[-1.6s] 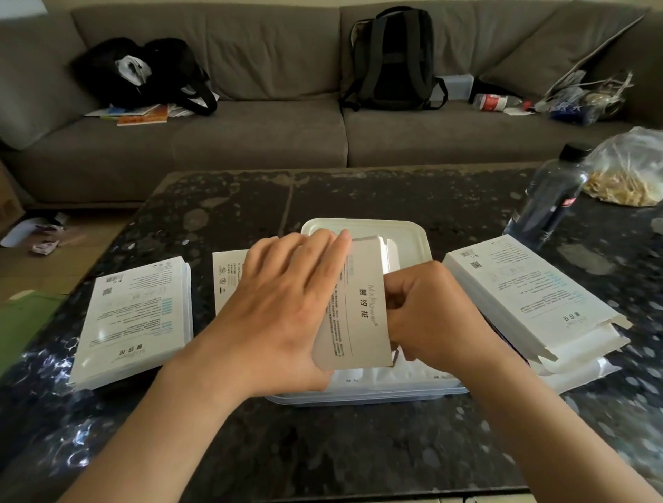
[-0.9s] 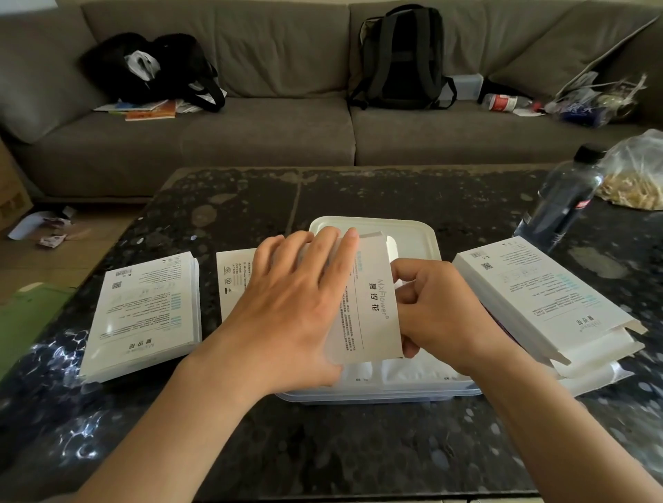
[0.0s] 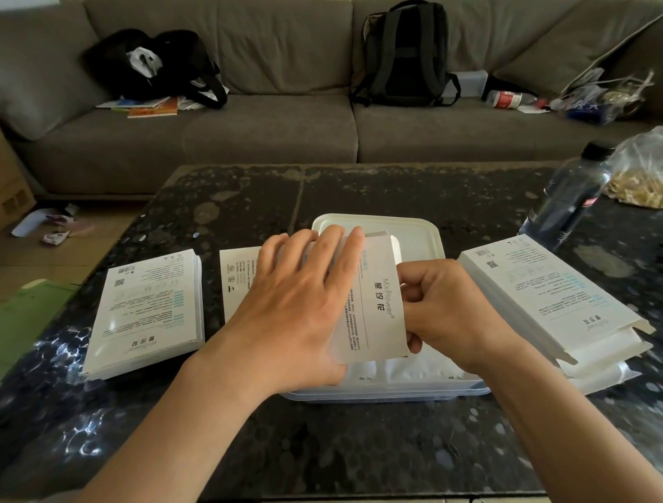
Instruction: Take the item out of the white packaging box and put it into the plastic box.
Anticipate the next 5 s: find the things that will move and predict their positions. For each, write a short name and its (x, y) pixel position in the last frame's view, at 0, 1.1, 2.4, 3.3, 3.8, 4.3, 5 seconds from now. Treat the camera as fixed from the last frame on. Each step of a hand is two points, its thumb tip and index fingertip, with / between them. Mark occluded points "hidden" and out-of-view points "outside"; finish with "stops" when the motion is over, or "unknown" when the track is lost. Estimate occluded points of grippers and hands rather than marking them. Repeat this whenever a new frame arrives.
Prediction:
white printed packaging box: (315, 301) (287, 295) (250, 283) (274, 296) (274, 297) (286, 299) (312, 298)
white sachet with teal label: hidden (380, 283) (406, 336) (415, 337) (416, 338) (426, 346) (426, 346)
left hand: (350, 365)/(353, 234) (326, 352)/(323, 213) (299, 331)/(267, 195) (314, 347)/(297, 208) (313, 351)/(299, 209) (321, 360)/(320, 213) (345, 363)/(348, 237)
right hand: (376, 305)/(364, 294) (423, 278)/(401, 268) (393, 293)/(387, 262) (386, 371)/(376, 299) (386, 366)/(376, 299) (399, 270)/(389, 272) (387, 287)/(390, 278)

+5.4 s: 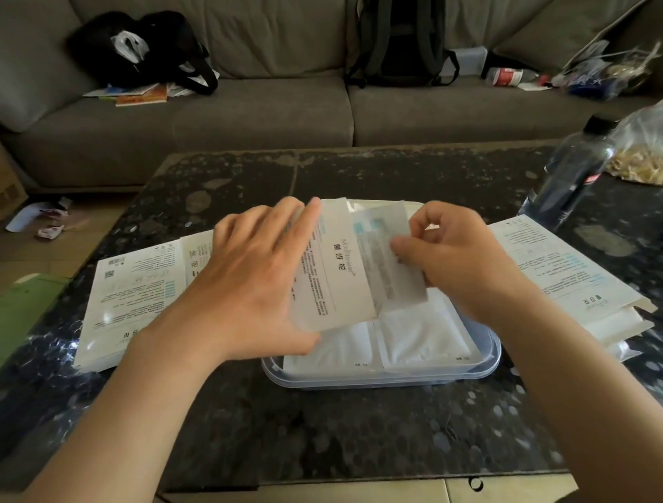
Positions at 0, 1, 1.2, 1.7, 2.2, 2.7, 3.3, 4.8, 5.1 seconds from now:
white printed packaging box: (282, 277) (199, 256) (191, 253) (192, 249) (203, 254) (220, 259) (235, 263) (277, 268) (245, 261)
white sachet with teal label: (373, 261) (371, 238) (367, 261) (341, 316) (330, 324) (322, 325) (323, 326) (325, 331) (325, 331)
white sachet with teal label: hidden hidden hidden hidden hidden hidden hidden (370, 255) (378, 228)
left hand: (322, 341)/(317, 204) (267, 294)/(213, 172) (261, 288)/(202, 166) (265, 287)/(201, 162) (276, 291)/(219, 164) (286, 299)/(236, 173) (298, 306)/(253, 175) (321, 326)/(313, 198) (300, 316)/(278, 182)
right hand: (391, 237)/(406, 244) (444, 219)/(416, 223) (425, 225)/(405, 224) (348, 301)/(340, 260) (325, 354)/(317, 290) (317, 355)/(307, 290) (317, 355)/(310, 288) (384, 238)/(402, 244) (418, 212)/(431, 193)

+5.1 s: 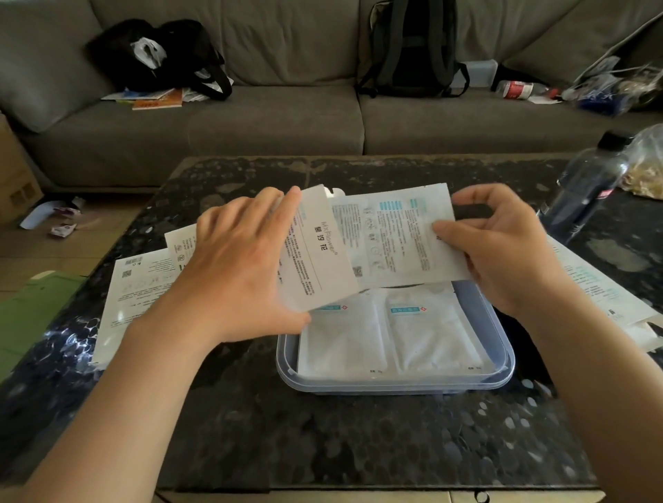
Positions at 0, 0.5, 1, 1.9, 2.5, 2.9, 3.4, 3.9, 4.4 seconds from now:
white printed packaging box: (264, 264) (252, 264) (268, 267) (276, 271) (277, 273) (282, 275) (278, 273) (288, 277) (305, 282)
white sachet with teal label: (394, 236) (432, 254) (435, 300) (426, 328) (426, 330) (429, 331) (426, 331) (429, 339) (429, 339)
left hand: (316, 321)/(299, 189) (307, 311)/(278, 184) (318, 321)/(295, 191) (322, 325)/(303, 196) (325, 326)/(306, 197) (328, 331)/(311, 201) (326, 328)/(307, 197) (333, 335)/(321, 201) (344, 347)/(345, 213)
right hand: (434, 222)/(448, 204) (472, 220)/(461, 224) (432, 230)/(435, 254) (390, 339)/(384, 295) (391, 364)/(383, 292) (390, 368)/(383, 294) (382, 361)/(384, 292) (381, 303)/(383, 275) (377, 275)/(390, 272)

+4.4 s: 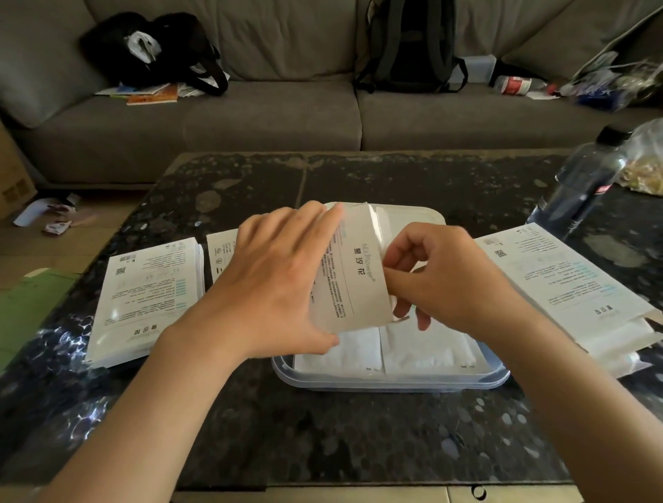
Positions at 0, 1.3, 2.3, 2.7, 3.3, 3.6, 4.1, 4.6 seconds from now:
white printed packaging box: (300, 278) (253, 264) (208, 255) (207, 249) (221, 251) (238, 255) (257, 257) (309, 274)
white sachet with teal label: hidden (393, 228) (381, 268) (351, 312) (341, 323) (337, 327) stops
left hand: (340, 344)/(341, 209) (307, 318)/(288, 187) (279, 293)/(230, 172) (281, 285)/(224, 165) (292, 288)/(239, 167) (305, 298)/(258, 170) (315, 309)/(280, 177) (349, 339)/(350, 205)
right hand: (373, 272)/(387, 269) (439, 213)/(454, 180) (414, 215)/(418, 245) (359, 293)/(362, 255) (342, 347)/(324, 295) (338, 362)/(320, 296) (337, 349)/(327, 294) (370, 269)/(385, 254)

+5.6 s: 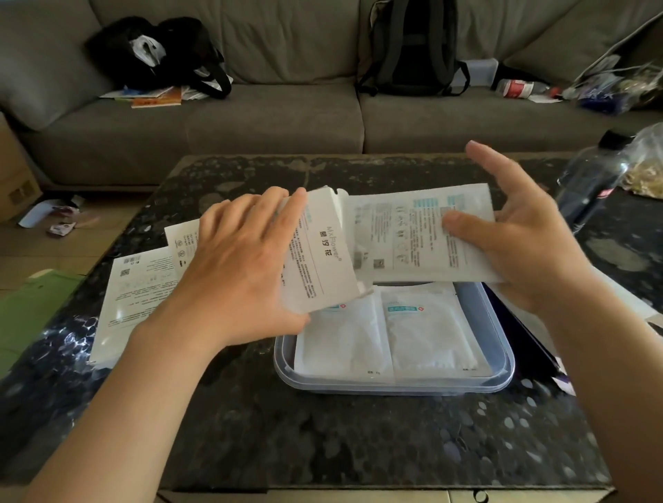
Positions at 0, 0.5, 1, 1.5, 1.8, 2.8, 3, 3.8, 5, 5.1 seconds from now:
white printed packaging box: (264, 264) (238, 255) (254, 257) (263, 260) (264, 260) (275, 266) (275, 268) (330, 285) (582, 232) (581, 250)
white sachet with teal label: (420, 234) (421, 243) (429, 295) (443, 305) (426, 309) (424, 329) (423, 330) (431, 336) stops
left hand: (313, 322)/(300, 196) (299, 304)/(265, 185) (310, 306)/(276, 186) (316, 312)/(288, 191) (317, 313)/(290, 192) (325, 321)/(301, 198) (325, 323)/(301, 200) (368, 343)/(370, 215) (566, 273)/(621, 219) (558, 276)/(612, 231)
right hand: (443, 219)/(457, 161) (459, 231)/(448, 231) (435, 263)/(443, 269) (431, 252)/(441, 278) (403, 273)/(431, 245) (381, 368)/(381, 291) (381, 369)/(381, 292) (381, 279)/(387, 249) outside outside

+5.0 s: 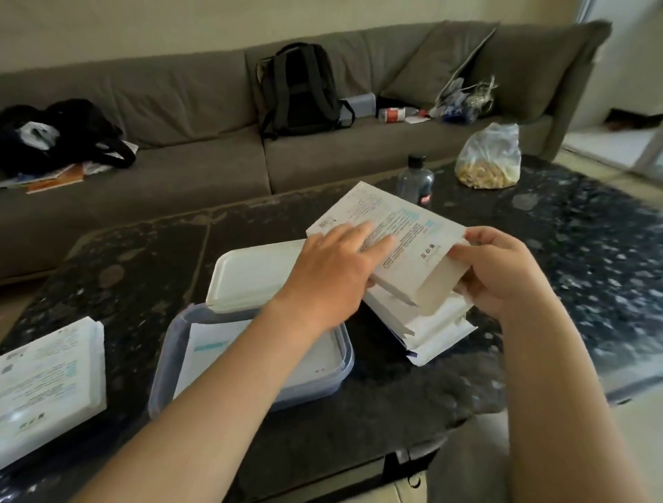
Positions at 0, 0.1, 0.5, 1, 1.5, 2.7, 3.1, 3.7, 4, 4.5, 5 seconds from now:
white printed packaging box: (387, 238) (398, 250) (400, 265) stops
white printed packaging box: (36, 384) (36, 384) (36, 384) (36, 384) (36, 384) (87, 318) (161, 283) (222, 273) (205, 271) (207, 270) (189, 265)
left hand: (372, 273)/(395, 225) (377, 275)/(402, 233) (369, 288)/(398, 254) (355, 293)/(383, 261) (203, 296)/(208, 267) (108, 306)/(66, 302) (191, 270)/(155, 255) (200, 302)/(203, 275) (198, 307)/(187, 275) (204, 311)/(182, 270) (190, 307)/(171, 273)
right hand: (445, 246)/(446, 240) (450, 251)/(455, 250) (446, 276)/(458, 280) (465, 276)/(462, 258) (274, 292)/(266, 278) (191, 352)/(187, 334) (138, 365)/(168, 291) (245, 311)/(248, 271) (238, 296)/(261, 264) (244, 304)/(263, 267) (255, 280)/(272, 268)

